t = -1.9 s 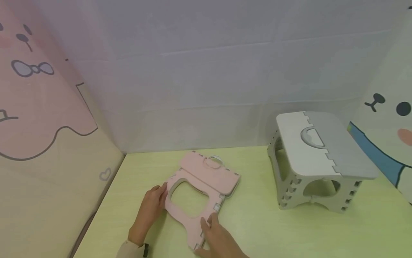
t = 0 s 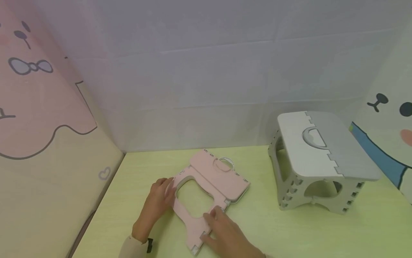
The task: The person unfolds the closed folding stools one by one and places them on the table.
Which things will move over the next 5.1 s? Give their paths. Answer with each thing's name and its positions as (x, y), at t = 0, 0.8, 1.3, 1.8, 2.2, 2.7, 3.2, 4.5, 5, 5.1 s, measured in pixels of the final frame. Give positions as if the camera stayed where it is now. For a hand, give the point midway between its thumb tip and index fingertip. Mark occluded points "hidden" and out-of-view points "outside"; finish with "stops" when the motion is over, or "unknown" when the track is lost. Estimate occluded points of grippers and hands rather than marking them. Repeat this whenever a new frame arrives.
left hand: (173, 184) (176, 192) (182, 198) (186, 203) (189, 207) (194, 211) (199, 217) (205, 224) (206, 221) (206, 221)
right hand: (202, 228) (208, 206) (213, 193) (219, 186) (224, 178) (230, 172) (231, 170) (232, 175) stops

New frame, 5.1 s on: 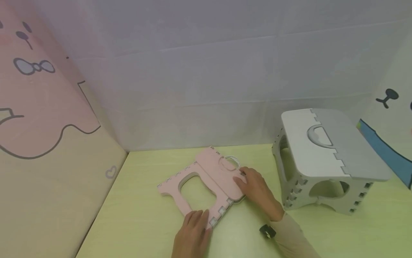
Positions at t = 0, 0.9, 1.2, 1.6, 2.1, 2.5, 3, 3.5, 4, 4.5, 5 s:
pink and white folding stool: (212, 187) (215, 185) (216, 184) (216, 182) (216, 178) (217, 175) (219, 173) (220, 172) (224, 172) (226, 172) (230, 172)
left hand: (208, 221) (211, 219) (212, 218) (211, 218) (212, 215) (213, 212) (215, 209) (214, 210) (216, 212) (218, 213) (219, 214)
right hand: (237, 175) (242, 176) (243, 175) (241, 175) (241, 175) (242, 169) (245, 165) (250, 159) (253, 155) stops

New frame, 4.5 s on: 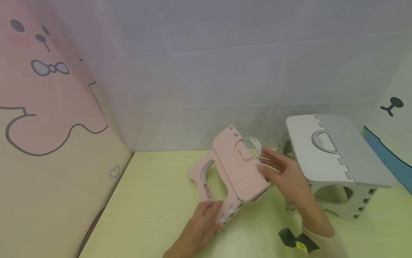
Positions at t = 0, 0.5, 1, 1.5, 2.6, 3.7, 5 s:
pink and white folding stool: (231, 173) (235, 174) (237, 174) (238, 174) (240, 171) (238, 170) (235, 170)
left hand: (222, 214) (223, 215) (225, 216) (228, 216) (233, 212) (237, 209) (237, 210)
right hand: (259, 157) (261, 158) (261, 161) (260, 160) (255, 164) (245, 165) (233, 169)

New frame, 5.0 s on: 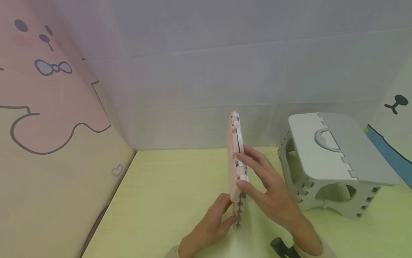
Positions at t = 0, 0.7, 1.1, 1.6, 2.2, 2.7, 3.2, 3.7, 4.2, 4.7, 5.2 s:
right hand: (236, 168) (232, 169) (231, 170) (233, 171) (237, 176) (238, 183) (241, 188) (239, 192) (237, 200) stops

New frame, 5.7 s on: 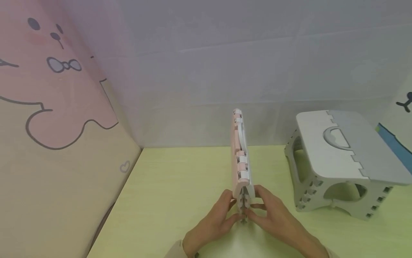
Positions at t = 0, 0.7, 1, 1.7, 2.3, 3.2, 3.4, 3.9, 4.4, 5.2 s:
left hand: (242, 204) (239, 204) (238, 204) (236, 204) (233, 203) (230, 203) (228, 202) (226, 202) (225, 201) (223, 201)
right hand: (242, 201) (247, 201) (249, 201) (250, 199) (253, 199) (258, 196) (259, 196) stops

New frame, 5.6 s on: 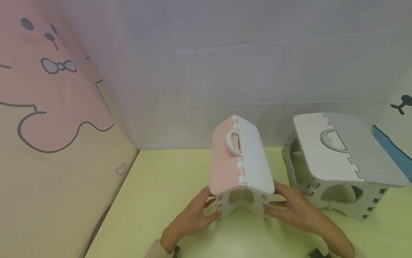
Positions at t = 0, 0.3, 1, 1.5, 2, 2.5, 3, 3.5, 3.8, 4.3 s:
left hand: (220, 203) (220, 202) (219, 201) (219, 201) (218, 201) (219, 200) (221, 200) (219, 199) (217, 195) (210, 189)
right hand: (260, 197) (261, 196) (261, 195) (261, 195) (261, 195) (262, 195) (263, 196) (263, 194) (266, 191) (270, 186)

